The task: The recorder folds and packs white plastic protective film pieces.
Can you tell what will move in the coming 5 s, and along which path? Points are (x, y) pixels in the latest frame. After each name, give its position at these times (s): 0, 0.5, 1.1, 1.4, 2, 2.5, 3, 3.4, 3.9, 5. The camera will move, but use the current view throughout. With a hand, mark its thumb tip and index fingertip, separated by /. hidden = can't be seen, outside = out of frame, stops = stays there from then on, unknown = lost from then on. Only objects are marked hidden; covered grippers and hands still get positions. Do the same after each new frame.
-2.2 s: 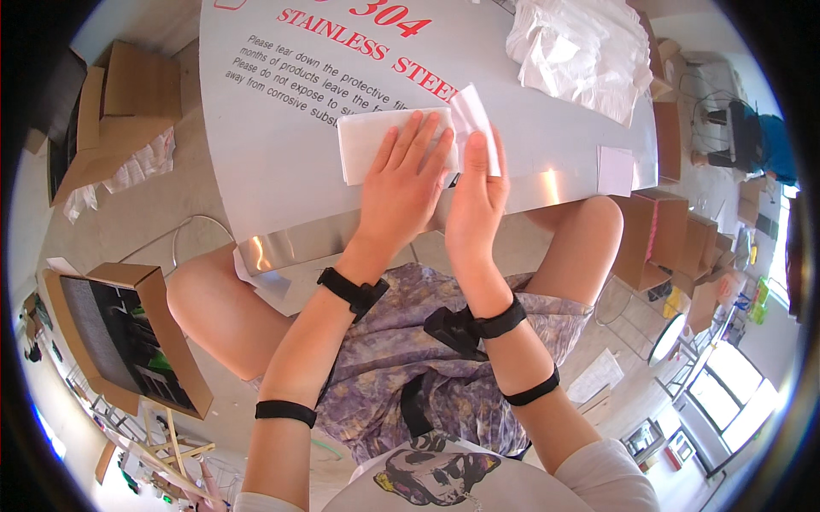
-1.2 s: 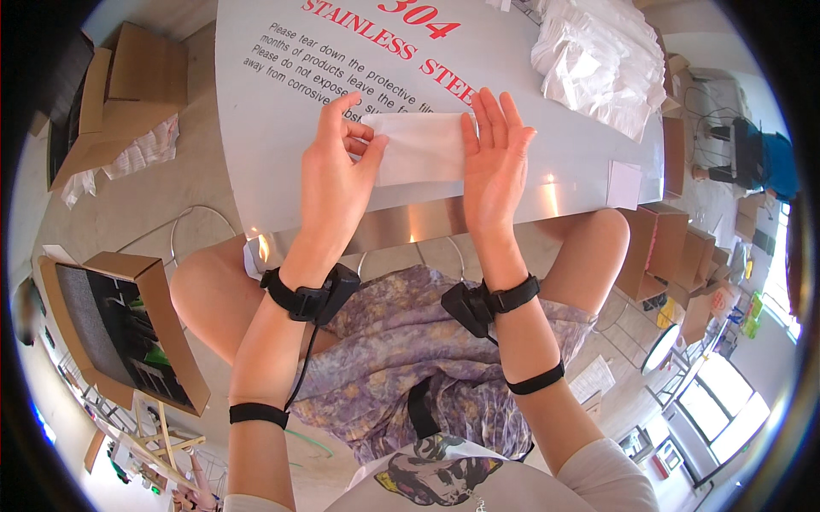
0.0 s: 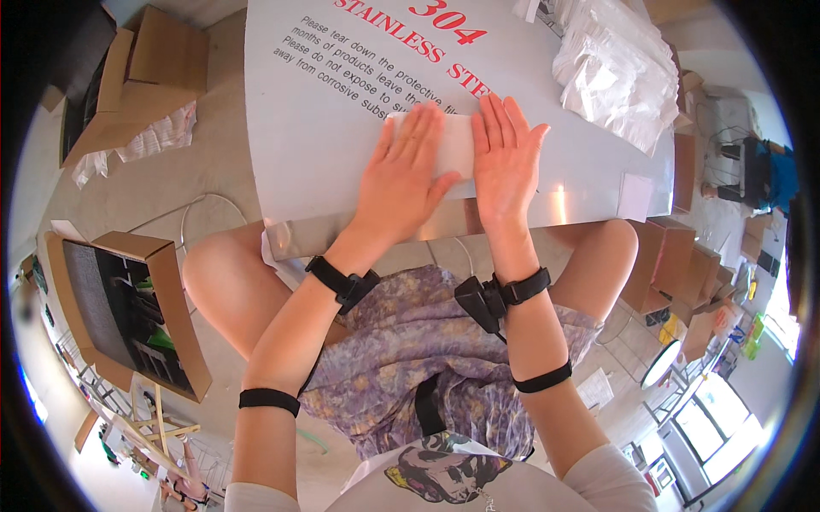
left hand: (454, 171)/(438, 113) (376, 147)/(357, 116) (389, 151)/(356, 111) (454, 179)/(455, 127) (472, 168)/(444, 111) (455, 163)/(423, 108) (416, 151)/(393, 102) (355, 51)/(339, 16) unknown
right hand: (549, 126)/(506, 98) (575, 140)/(547, 120) (515, 135)/(519, 105) (472, 103)/(472, 69) (491, 98)/(504, 70) (471, 96)/(492, 66) (535, 130)/(551, 108) (520, 138)/(534, 113) (512, 170)/(521, 135) (533, 184)/(540, 141)

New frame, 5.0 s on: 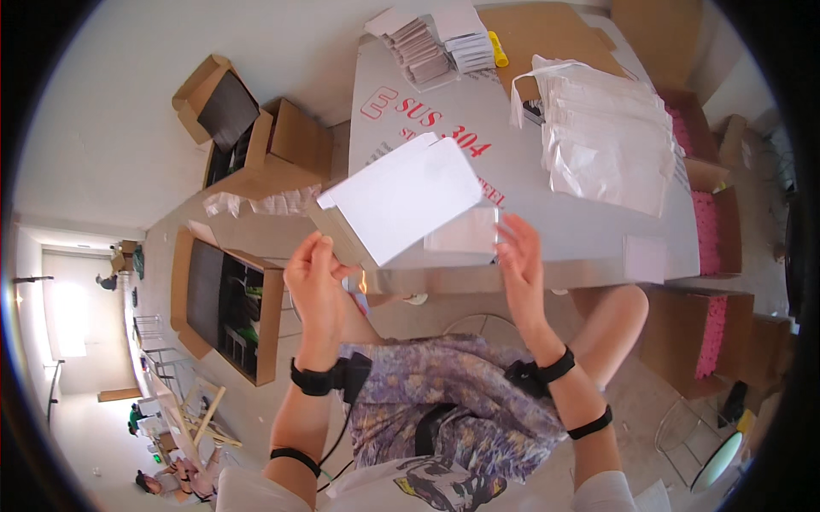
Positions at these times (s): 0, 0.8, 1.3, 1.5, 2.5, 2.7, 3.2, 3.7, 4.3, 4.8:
white paperboard carton: (397, 198) (403, 339) (376, 320) (351, 326) (361, 379) (383, 370) (392, 382) (400, 392) (403, 385) (414, 384)
white paperboard carton: hidden hidden (409, 322) (432, 196) (361, 248) stops
left hand: (322, 240)/(329, 229) (366, 353)/(372, 330) (369, 341)/(371, 331) (335, 344)/(338, 330) (317, 413)/(392, 333) (415, 403)/(370, 327) (418, 405)/(386, 344) (421, 413)/(403, 357) (423, 409)/(412, 360) (434, 404)/(416, 356)
right hand: (499, 250)/(510, 221) (431, 336)/(437, 304) (465, 314)/(468, 299) (470, 199)/(472, 194) (408, 388)/(415, 362) (426, 380)/(431, 351) (428, 384)/(430, 354) (421, 398)/(423, 366) (438, 398)/(441, 360) (446, 411)/(465, 356)

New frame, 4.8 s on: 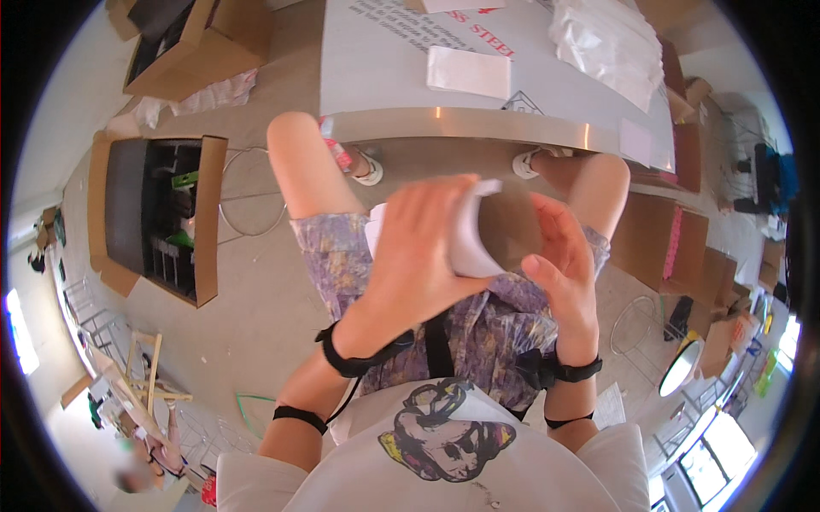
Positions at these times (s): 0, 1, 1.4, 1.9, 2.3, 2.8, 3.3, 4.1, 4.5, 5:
white paperboard carton: (468, 230) (473, 234) (450, 233) (451, 234) (432, 215) (456, 256) (460, 250) (473, 250) (470, 247) (450, 244)
left hand: (480, 264)/(480, 182) (473, 275)/(465, 195) (481, 267)/(430, 167) (473, 262)/(429, 176) (399, 225)/(374, 207) (430, 236)/(446, 191) (429, 235)/(431, 180) (463, 253)/(458, 201) (453, 235)/(448, 194) (434, 223)/(437, 188)
right hand: (514, 264)/(531, 188) (492, 273)/(503, 192) (490, 264)/(474, 211) (484, 244)/(461, 209) (422, 281)/(481, 178) (433, 295)/(461, 192) (437, 297)/(470, 200) (448, 281)/(490, 189) (446, 285)/(490, 182) (421, 279)/(469, 175)

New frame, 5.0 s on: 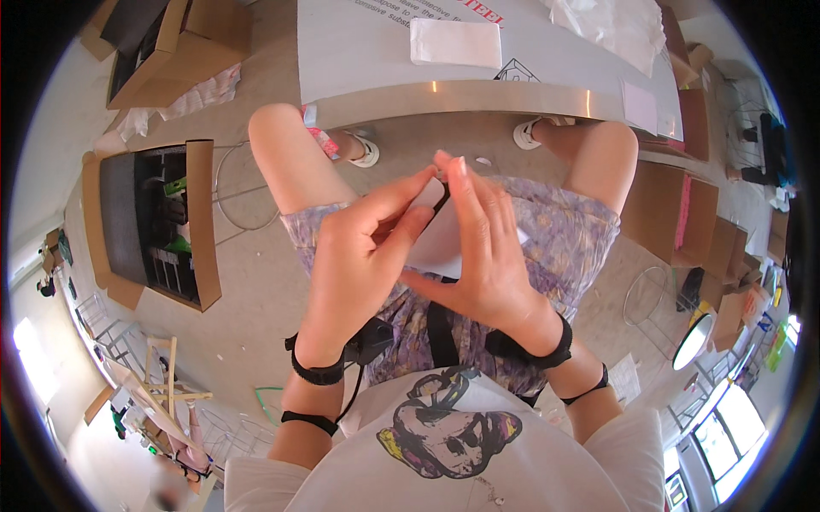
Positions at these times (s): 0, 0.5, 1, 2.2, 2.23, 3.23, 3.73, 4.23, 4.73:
white paperboard carton: (438, 234) (416, 294) (422, 305) (441, 252) (442, 253) (447, 260) (449, 267) (442, 272) (455, 284)
left hand: (418, 214)/(420, 174) (406, 252)/(402, 225) (410, 264)/(416, 239) (475, 299)/(412, 166) (472, 303)/(417, 172) (467, 291)/(447, 199) (464, 298)/(454, 209) (468, 318)/(427, 206) (462, 323)/(459, 219)
right hand: (413, 272)/(449, 161) (453, 252)/(447, 213) (456, 273)/(448, 249) (465, 284)/(458, 232) (463, 291)/(455, 238) (471, 241)/(462, 222) (470, 241)/(464, 231) (469, 258)/(465, 209) (483, 246)/(474, 236)

